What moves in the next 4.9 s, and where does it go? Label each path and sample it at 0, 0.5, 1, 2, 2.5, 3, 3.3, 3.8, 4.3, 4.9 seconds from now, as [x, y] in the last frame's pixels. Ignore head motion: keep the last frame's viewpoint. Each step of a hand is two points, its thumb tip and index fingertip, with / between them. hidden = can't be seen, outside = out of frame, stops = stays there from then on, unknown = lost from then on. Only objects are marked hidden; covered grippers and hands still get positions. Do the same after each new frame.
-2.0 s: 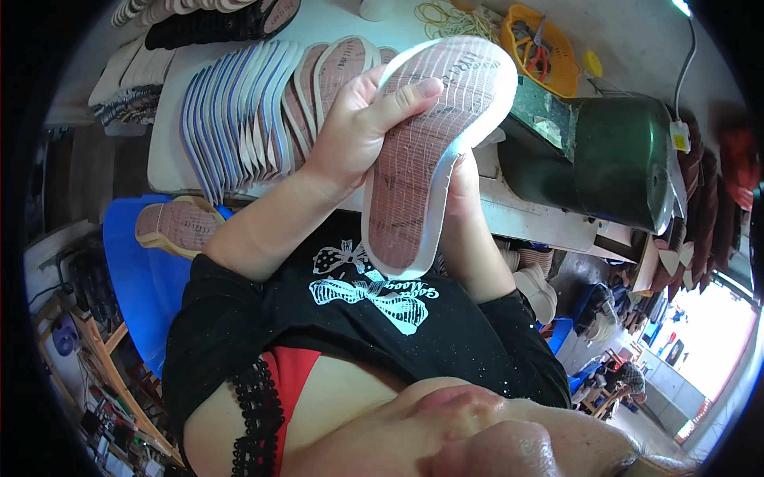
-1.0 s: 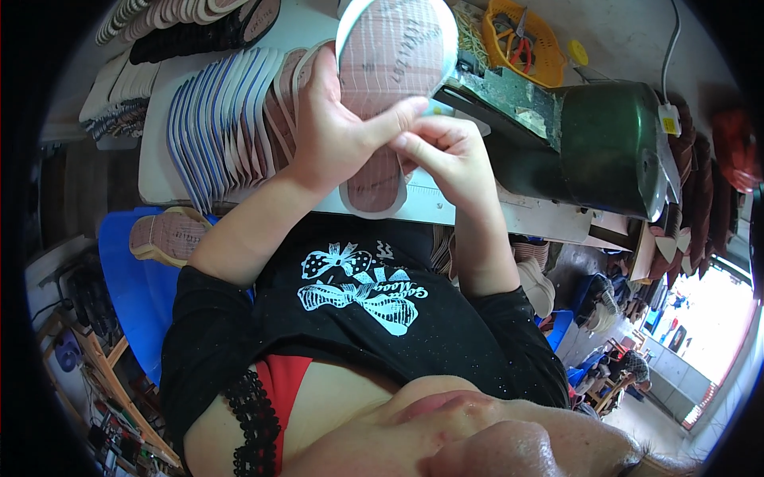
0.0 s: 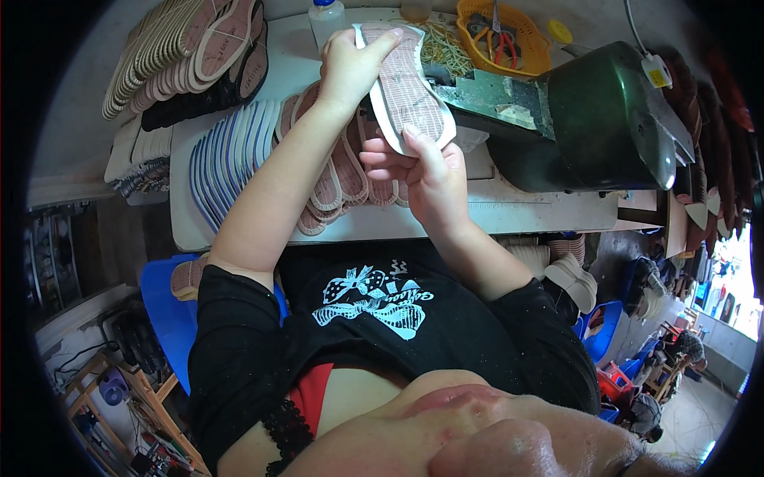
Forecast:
pink insole with white edging: [403, 89] [391, 75] [366, 79] [338, 149] [380, 225] [357, 219] [376, 201] [357, 195] [354, 110] [357, 105]
left hand: [398, 37]/[383, 43] [389, 34]/[349, 19] [399, 74]/[379, 74] [397, 103]/[379, 115] [384, 201]/[398, 160] [359, 193]/[383, 162] [381, 178]/[403, 150] [374, 178]/[392, 154] [375, 100]/[345, 88] [394, 88]/[364, 94]
right hand: [412, 127]/[384, 131] [412, 99]/[381, 105] [419, 84]/[386, 94] [408, 108]/[393, 118] [418, 190]/[424, 185] [400, 184]/[401, 172] [425, 150]/[415, 152] [409, 157]/[418, 152] [392, 119]/[363, 123] [419, 90]/[383, 105]

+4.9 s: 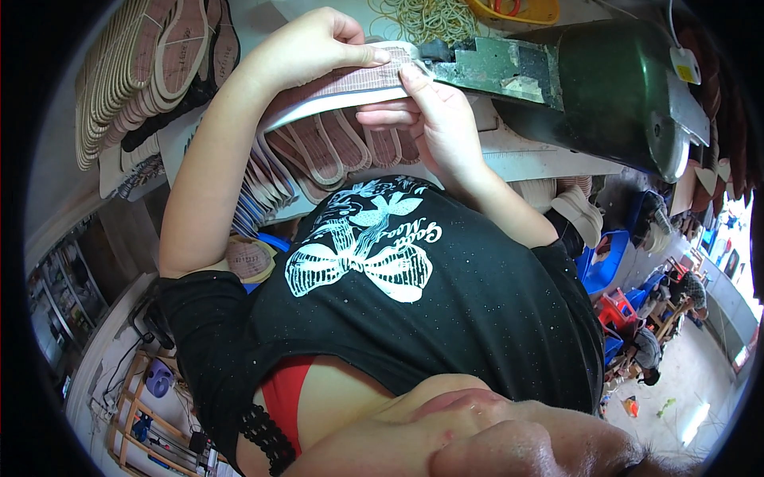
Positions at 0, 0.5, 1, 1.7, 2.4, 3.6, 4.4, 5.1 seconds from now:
pink insole with white edging: [346, 86] [373, 156] [411, 125] [388, 78] [376, 73] [381, 133] [398, 71] [303, 83]
left hand: [384, 60]/[352, 67] [401, 62]/[374, 93] [395, 40]/[354, 75] [395, 49]/[380, 40] [383, 58]/[375, 44] [397, 68]/[363, 89] [380, 15]/[358, 40] [295, 170]/[286, 175]
right hand: [414, 67]/[375, 83] [409, 77]/[392, 83] [416, 145]/[404, 135] [380, 140]/[374, 137] [399, 85]/[375, 86] [386, 107]/[386, 99] [401, 104]/[398, 110] [349, 171]/[360, 158]

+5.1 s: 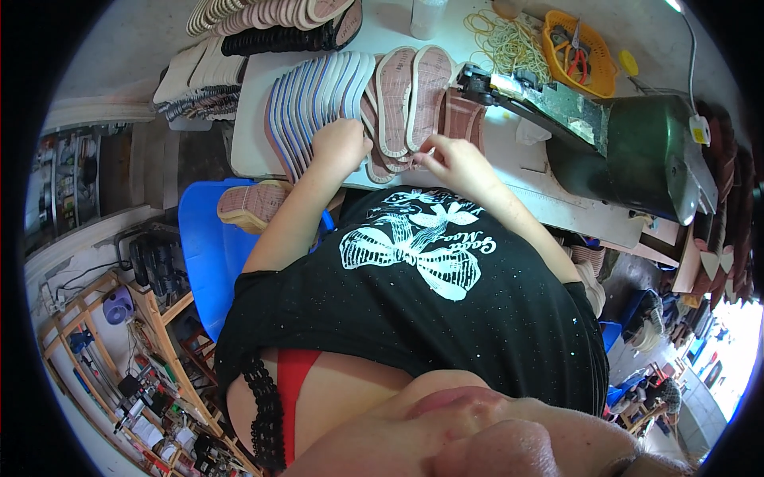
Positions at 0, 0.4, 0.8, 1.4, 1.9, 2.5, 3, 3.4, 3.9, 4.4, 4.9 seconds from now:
pink insole with white edging: [356, 93] [352, 97] [408, 103] [393, 92] [449, 102] [459, 95] [459, 118] [457, 117] [470, 113] [463, 91] [499, 99]
left hand: [365, 146]/[354, 148] [373, 115]/[370, 126] [406, 143]/[414, 177] [357, 69]/[367, 52] [460, 91]/[454, 63] [477, 82]/[460, 45] [482, 94]/[477, 57] [477, 117]/[470, 56] [483, 102]/[464, 54] [482, 66]/[455, 42] [498, 56]/[478, 50]
right hand: [420, 158]/[430, 154] [402, 169]/[406, 136] [451, 125]/[460, 98] [505, 121]/[492, 132] [475, 113]/[474, 101] [475, 104]/[475, 104] [492, 108]/[476, 110] [484, 115]/[480, 112] [471, 135]/[477, 139] [472, 152]/[467, 149] [510, 135]/[494, 141]

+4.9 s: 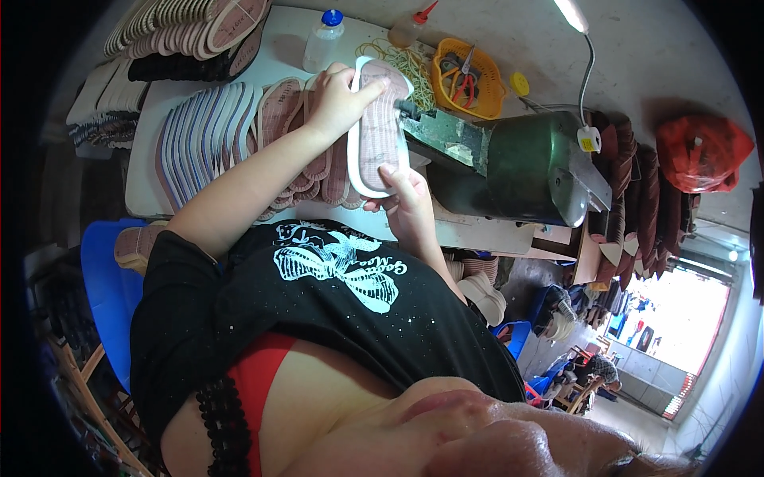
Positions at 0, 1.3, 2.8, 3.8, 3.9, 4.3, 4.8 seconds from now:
pink insole with white edging: [380, 129] [376, 89] [343, 97] [304, 119] [303, 121] [304, 137] [301, 142]
clear plastic bottle with blue cap: [323, 42] [351, 21] [361, 31] [361, 31] [361, 31] [361, 31] hidden
left hand: [382, 86]/[364, 80] [348, 46]/[341, 24] [369, 103]/[350, 95] [365, 107]/[342, 106] [365, 106]/[343, 106] [366, 106]/[344, 114] [367, 106]/[350, 111]
right hand: [386, 165]/[370, 172] [385, 127]/[363, 126] [385, 116]/[358, 115] [388, 110]/[368, 103] stops

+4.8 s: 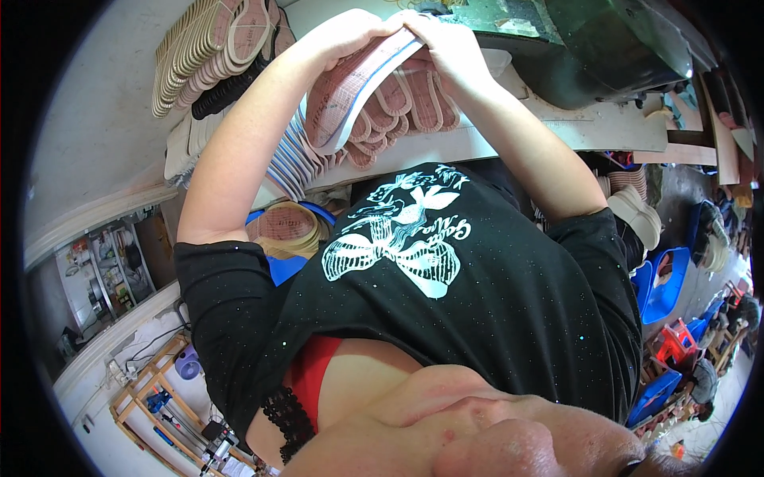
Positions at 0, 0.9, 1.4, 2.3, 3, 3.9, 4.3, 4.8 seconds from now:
pink insole with white edging: [358, 86] [368, 93] [416, 73] [409, 52] [390, 33] [398, 83] [412, 65] [416, 52]
left hand: [402, 29]/[394, 42] [396, 27]/[393, 45] [402, 11]/[397, 45] [408, 20]/[411, 12] [393, 19]/[385, 18] [396, 34]/[380, 59] [406, 36]/[388, 62] [386, 11]/[380, 30]
right hand: [408, 19]/[399, 24] [412, 24]/[400, 33] [421, 98]/[415, 94] [403, 86]/[398, 93] [410, 30]/[394, 49] [398, 61]/[396, 59] [414, 61]/[417, 65] [438, 70]/[436, 90]

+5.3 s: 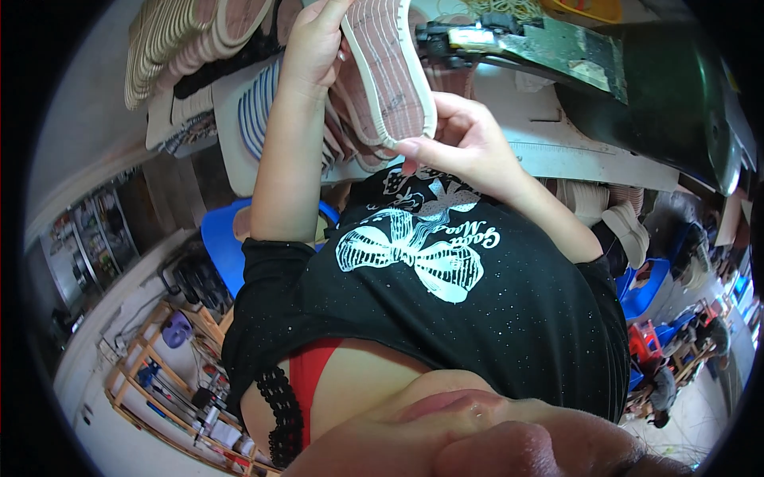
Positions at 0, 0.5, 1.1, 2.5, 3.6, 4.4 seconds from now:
pink insole with white edging: [389, 66] [362, 104] [338, 88] stops
pink insole with white edging: hidden hidden [309, 119] [412, 79] [452, 62] [478, 47]
left hand: outside [314, 20]/[347, 13] [265, 119]/[246, 133] [378, 31]/[389, 6] [480, 43]/outside outside
right hand: [399, 152]/[388, 127] [399, 156]/[375, 160] [392, 148]/[389, 149] [442, 134]/[438, 106] [469, 85]/[465, 93] [496, 90]/[485, 97]

